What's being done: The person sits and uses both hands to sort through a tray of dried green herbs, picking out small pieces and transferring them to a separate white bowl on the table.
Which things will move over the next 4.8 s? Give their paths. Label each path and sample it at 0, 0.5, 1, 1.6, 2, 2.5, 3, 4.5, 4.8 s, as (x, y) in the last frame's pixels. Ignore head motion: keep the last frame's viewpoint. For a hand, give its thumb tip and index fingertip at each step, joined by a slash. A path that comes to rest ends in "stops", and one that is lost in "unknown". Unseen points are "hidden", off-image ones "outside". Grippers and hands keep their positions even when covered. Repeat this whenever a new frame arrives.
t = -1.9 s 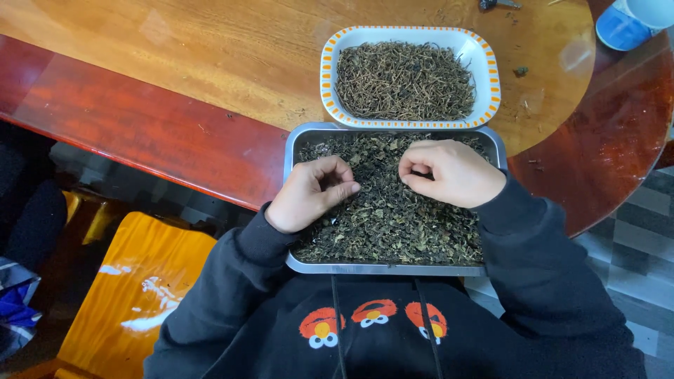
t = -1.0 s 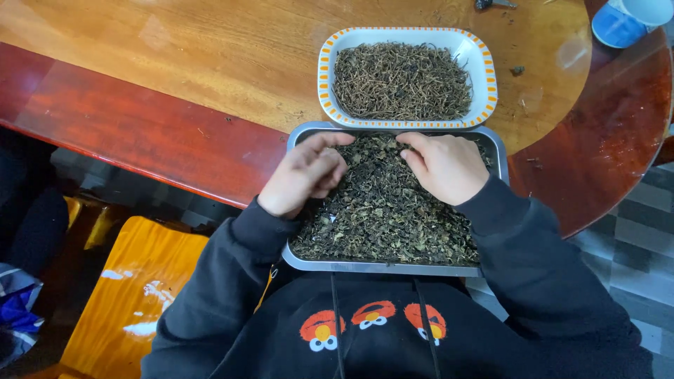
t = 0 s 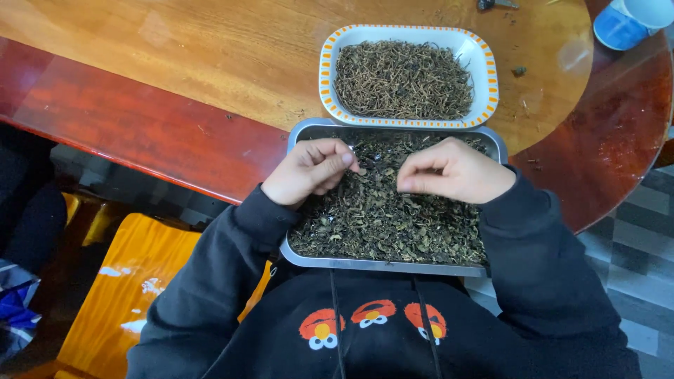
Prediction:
left hand: (351, 156)/(357, 167) (353, 174)/(358, 164) (366, 191)/(364, 187) (358, 177)/(359, 173) (373, 209)/(371, 203) (356, 172)/(355, 167) (360, 175)/(358, 169) (366, 181)/(365, 177) (365, 180)/(364, 177)
right hand: (397, 184)/(397, 191) (397, 168)/(396, 175) (403, 159)/(404, 163) (424, 152)/(417, 151) (420, 154)/(413, 152) (411, 172)/(413, 169) (414, 168)/(412, 167) (430, 155)/(433, 169) (428, 152)/(430, 169)

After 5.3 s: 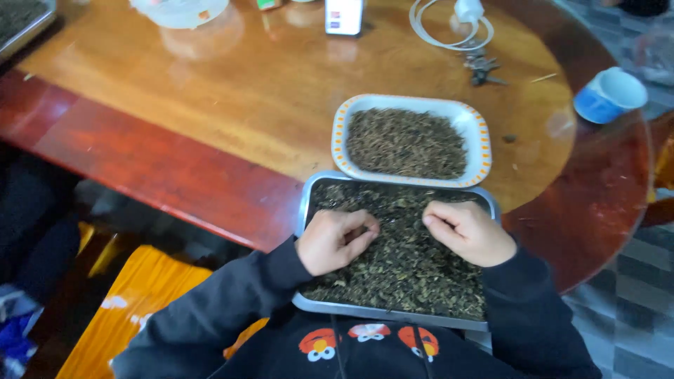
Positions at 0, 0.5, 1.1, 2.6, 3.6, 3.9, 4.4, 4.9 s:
white bowl with orange-striped rim: (411, 141) (411, 141) (416, 133) (422, 105) (419, 88) stops
left hand: (374, 233)/(374, 233) (383, 149)/(388, 147) (405, 113)/(418, 109) (433, 161)/(437, 133) (425, 153)/(429, 132) (428, 153)/(431, 131) (426, 150)/(433, 128) (427, 154)/(430, 133)
right hand: (424, 214)/(431, 229) (479, 196)/(482, 225) (487, 152)/(488, 173) (449, 108)/(436, 109) (495, 121)/(482, 111) (474, 123)/(460, 117) (461, 137)/(448, 132) (489, 122)/(479, 113)

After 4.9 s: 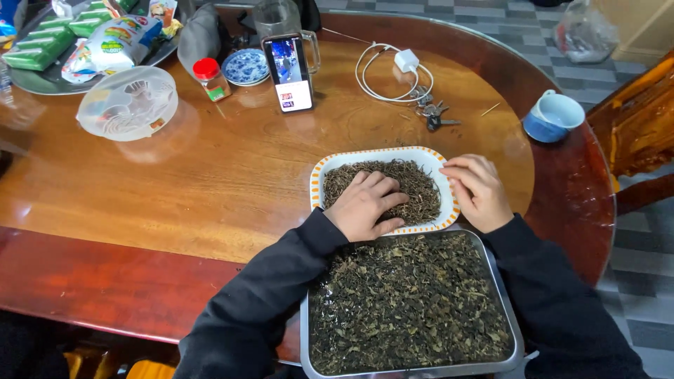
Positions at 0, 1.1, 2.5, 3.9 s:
left hand: (406, 223)/(403, 201) (404, 222)/(403, 201) (388, 233)/(395, 193) (389, 232)/(406, 197)
right hand: (453, 179)/(442, 172) (456, 173)/(447, 168) (443, 186)/(431, 183) (414, 257)/(403, 252)

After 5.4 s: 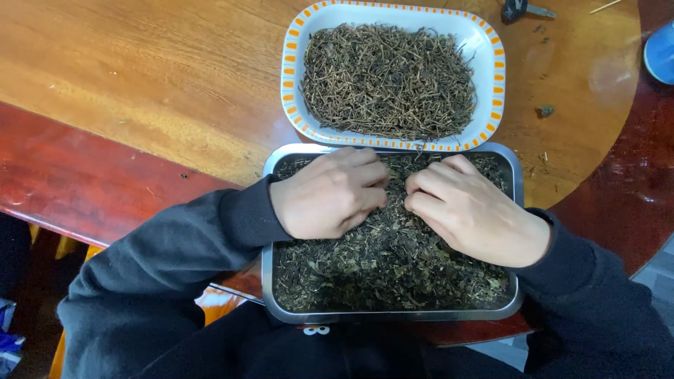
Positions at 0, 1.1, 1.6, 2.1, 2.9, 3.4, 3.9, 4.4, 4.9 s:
left hand: (370, 208)/(370, 205) (384, 204)/(404, 203) (379, 208)/(378, 215) (380, 235)/(375, 229) (379, 244)/(368, 235) (386, 226)/(365, 221) (381, 224)/(362, 217) (382, 208)/(364, 203) (391, 229)/(376, 230)
right hand: (412, 204)/(416, 211) (402, 221)/(403, 216) (411, 211)/(417, 218) (424, 205)/(431, 210) (419, 203)/(421, 204) (443, 175)/(437, 161) (405, 269)/(398, 265) (432, 200)/(426, 199) (426, 204)/(415, 198)

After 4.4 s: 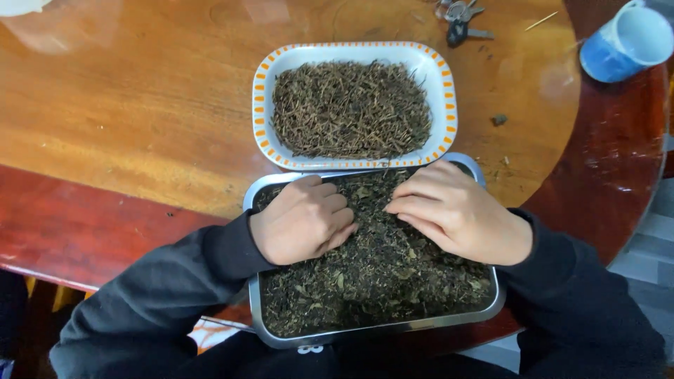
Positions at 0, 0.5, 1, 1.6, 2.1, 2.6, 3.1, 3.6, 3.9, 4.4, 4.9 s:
left hand: (356, 225)/(340, 222) (368, 244)/(353, 247) (353, 251)/(356, 239) (354, 224)/(350, 230) (364, 233)/(357, 226) (361, 228)/(355, 232) (365, 227)/(359, 228) (367, 227)/(359, 227) (364, 221)/(361, 225) (361, 216)/(357, 222) (357, 214)/(360, 221)
right hand: (398, 213)/(393, 213) (394, 217)/(384, 212) (385, 239)/(381, 231) (390, 222)/(401, 227) (379, 235)/(377, 231) (396, 215)/(390, 214) (403, 226)/(399, 230) (402, 222)/(405, 227) (402, 213)/(398, 217) (404, 215)/(396, 221) (403, 195)/(400, 201)

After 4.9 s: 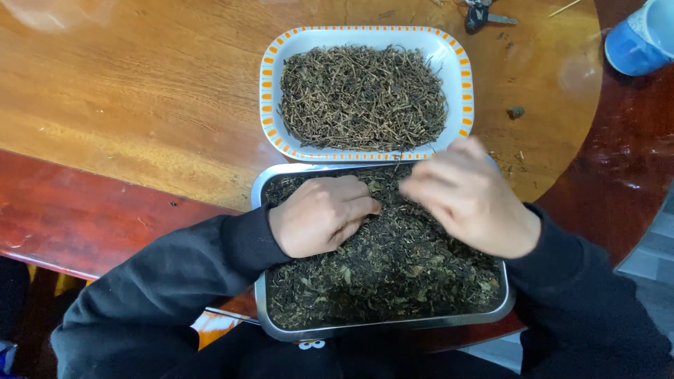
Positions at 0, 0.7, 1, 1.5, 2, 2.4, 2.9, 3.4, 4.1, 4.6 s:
left hand: (368, 209)/(371, 216) (349, 156)/(350, 149) (348, 155)/(350, 155) (347, 156)/(344, 154) (351, 321)/(390, 234) (357, 273)/(380, 236) (369, 243)/(379, 226) (354, 291)/(391, 270) (365, 262)/(377, 256) (361, 254)/(368, 247)
right hand: (416, 190)/(413, 197) (421, 174)/(417, 172) (403, 168)/(389, 152) (404, 134)/(391, 98) (444, 285)/(397, 232) (425, 270)/(389, 225) (396, 252)/(384, 228) (407, 237)/(399, 217) (414, 221)/(416, 216) (408, 219)/(409, 208)

